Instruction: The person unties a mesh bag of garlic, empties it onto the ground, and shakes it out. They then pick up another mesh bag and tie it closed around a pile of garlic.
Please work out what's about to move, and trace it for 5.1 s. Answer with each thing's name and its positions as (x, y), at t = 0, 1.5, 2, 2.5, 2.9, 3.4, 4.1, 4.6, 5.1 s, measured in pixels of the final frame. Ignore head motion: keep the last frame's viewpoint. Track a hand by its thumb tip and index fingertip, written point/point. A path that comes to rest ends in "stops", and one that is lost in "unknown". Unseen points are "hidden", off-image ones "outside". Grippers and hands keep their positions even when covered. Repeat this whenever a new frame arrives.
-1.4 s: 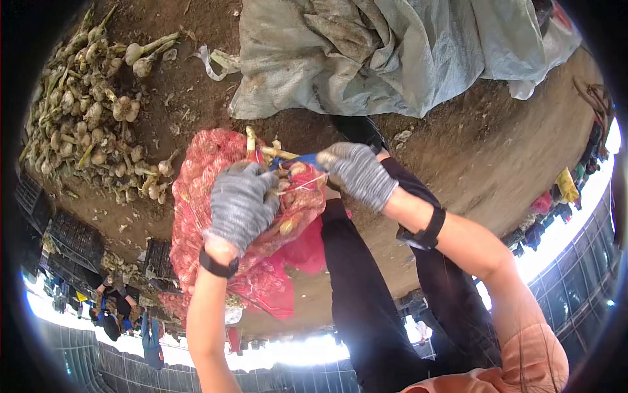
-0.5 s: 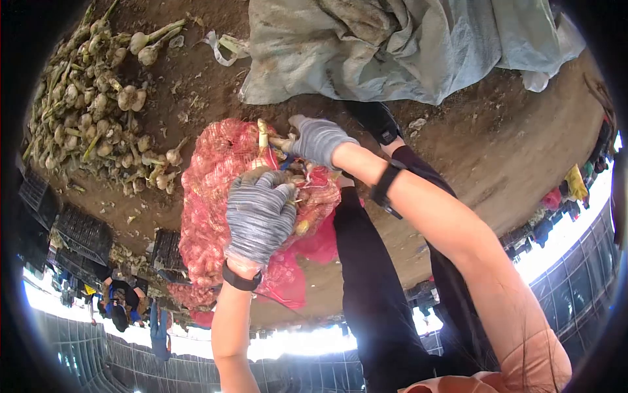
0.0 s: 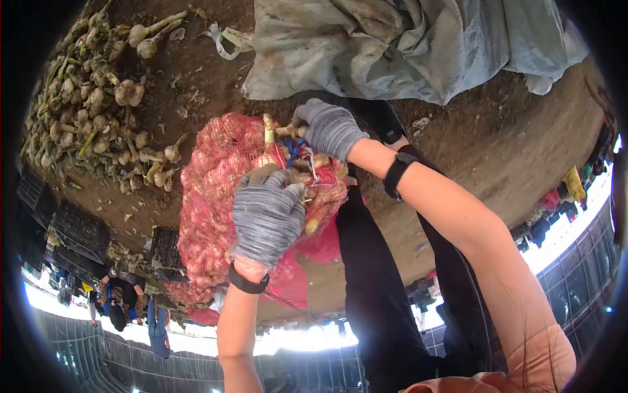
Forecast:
red mesh garlic bag: (240, 192) (235, 192) (238, 191) (237, 190) (237, 190) (238, 190) (241, 191) (240, 193) (230, 203)
blue tie string: (292, 149) (297, 145) (302, 145) (306, 125) (308, 132) (311, 129) (322, 121) (337, 119) (288, 125)
left hand: (295, 199)/(300, 187) (302, 183)/(308, 170) (305, 180)/(311, 168) (308, 176)/(311, 165) (310, 170)/(312, 163) (309, 171)/(313, 161) (312, 172)/(316, 163) (315, 169)/(319, 160) (312, 173)/(313, 165)
right hand: (301, 130)/(302, 122) (298, 139)/(306, 135) (295, 137)/(307, 143) (310, 144)/(319, 136) (307, 137)/(315, 132) (317, 127)/(319, 133) (327, 116)/(328, 123) (364, 95)/(371, 86) (307, 160)/(301, 133)

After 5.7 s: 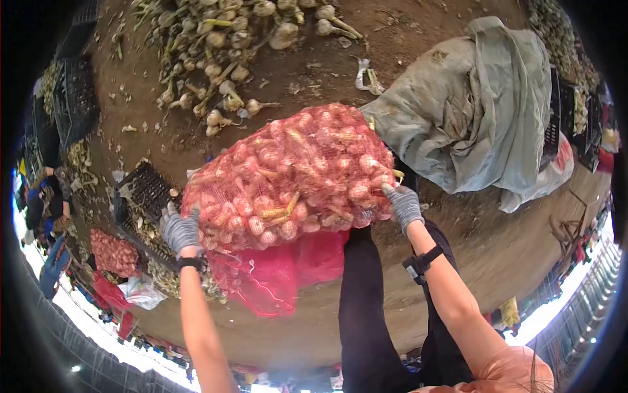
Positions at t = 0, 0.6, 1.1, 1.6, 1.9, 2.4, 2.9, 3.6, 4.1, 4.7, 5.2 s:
red mesh garlic bag: (292, 179) (249, 202) (237, 166) (223, 195) (225, 204) (219, 200) (230, 197) (213, 198) (46, 162) outside (113, 33)
left hand: (191, 207)/(169, 204) (207, 262)/(211, 265) (247, 274)/(257, 268) (256, 288)/(260, 287) (267, 285)/(272, 283) (258, 289)/(263, 287) (251, 256)/(253, 258) (253, 280)/(254, 281) (59, 228)/(71, 256) unknown
right hand: (382, 187)/(385, 193) (355, 183)/(358, 186) (200, 119)/(202, 86) (257, 277)/(264, 265) (261, 290)/(267, 281) (256, 285)/(258, 286) (267, 284)/(267, 290) (249, 309)/(255, 309) unknown

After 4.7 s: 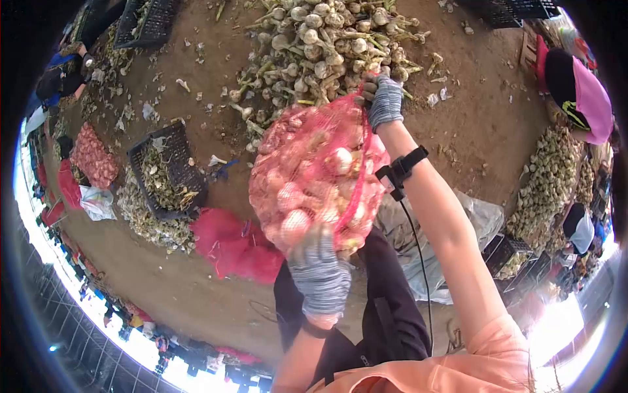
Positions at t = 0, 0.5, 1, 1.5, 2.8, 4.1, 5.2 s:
red mesh garlic bag: (319, 175) (300, 186) (278, 196) (273, 203) hidden hidden (307, 219)
left hand: (348, 255)/(330, 229) (300, 256)/(291, 241) (251, 248)/(247, 248) (300, 293)/(285, 282) unknown
right hand: (372, 74)/(372, 78) (330, 89)/(322, 88) (344, 194)/(343, 190) (322, 210)/(315, 206) unknown

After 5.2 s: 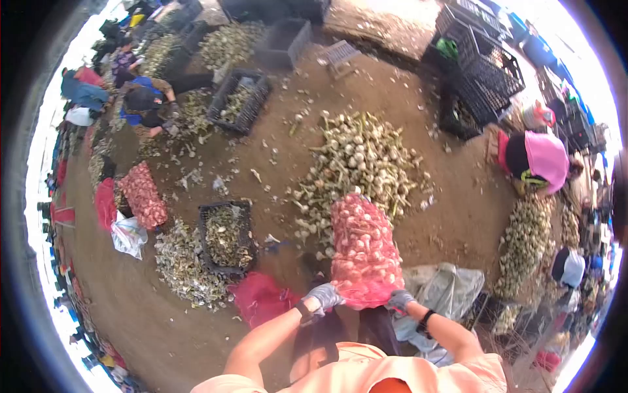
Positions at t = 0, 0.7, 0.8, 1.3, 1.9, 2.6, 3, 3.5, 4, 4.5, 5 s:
red mesh garlic bag: (365, 251) (375, 343) (367, 305) (336, 276) (452, 332) (401, 263) (424, 226) (453, 316) (389, 328) (389, 368) (362, 357)
bundle of empty red mesh bags: (263, 298) (263, 298) (263, 298) (263, 298) (263, 298) (263, 298) (263, 298) (263, 298) (263, 298) (263, 298) (273, 307)
left hand: (343, 300)/(341, 303) outside (345, 354)/(340, 351) (327, 315)/(322, 310) (393, 348)/(398, 325) (352, 331)/(345, 310) (395, 256)/(380, 231) (432, 361)/(440, 346) (292, 358)/(284, 346) (272, 353)/(255, 347) (284, 315)/(267, 310)
right hand: (388, 309)/(388, 303) (446, 379)/(449, 367) (414, 351)/(416, 342) (371, 312)/(373, 310) (541, 273)/(541, 261) (388, 332)/(387, 316) (460, 354)/(462, 325) (440, 313)/(413, 319) (423, 338)/(421, 335) (401, 389)/(405, 384) (371, 366)/(376, 361)

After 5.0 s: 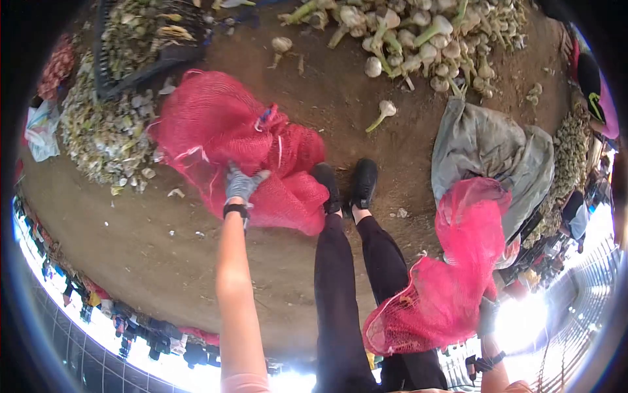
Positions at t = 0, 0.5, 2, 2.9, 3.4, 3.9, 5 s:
red mesh garlic bag: (451, 275) (457, 274) outside (487, 377) (508, 354) (516, 346) (513, 331)
bundle of empty red mesh bags: (240, 152) (240, 170) outside (494, 376) (511, 354) (519, 345) (515, 332)
left hand: (266, 173)/(226, 163) (224, 202)/(227, 213) outside (497, 379)/(499, 374) (517, 351)/(517, 349) (522, 340)/(523, 338) (518, 337)/(518, 338)
right hand: (478, 301)/(481, 288) (476, 308)/(478, 299) outside (471, 379)/(474, 374) (497, 360)/(501, 356) (509, 354)/(514, 350) (509, 336)/(510, 333)

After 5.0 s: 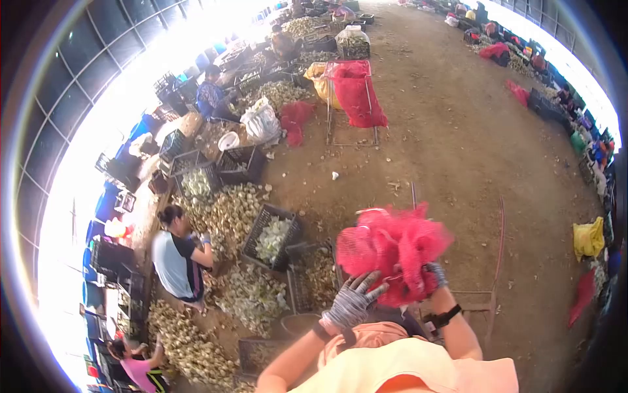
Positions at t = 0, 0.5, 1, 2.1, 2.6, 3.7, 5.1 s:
red mesh garlic bag: (397, 253) (434, 153) (403, 69) hidden hidden hidden hidden
bundle of empty red mesh bags: (391, 251) (430, 154) (401, 72) hidden hidden hidden hidden
left hand: (376, 301)/(387, 284) (328, 253)/(326, 252) (302, 200)/(300, 198) (338, 165)/(336, 165) (337, 175)/(333, 176) (378, 192)/(377, 200) (414, 356)/(415, 355)
right hand: (422, 260)/(412, 254) (459, 157)/(456, 155) (418, 64)/(420, 63) (365, 88)/(366, 89) (367, 74)/(367, 73) (325, 117)/(327, 118) (282, 349)/(282, 348)

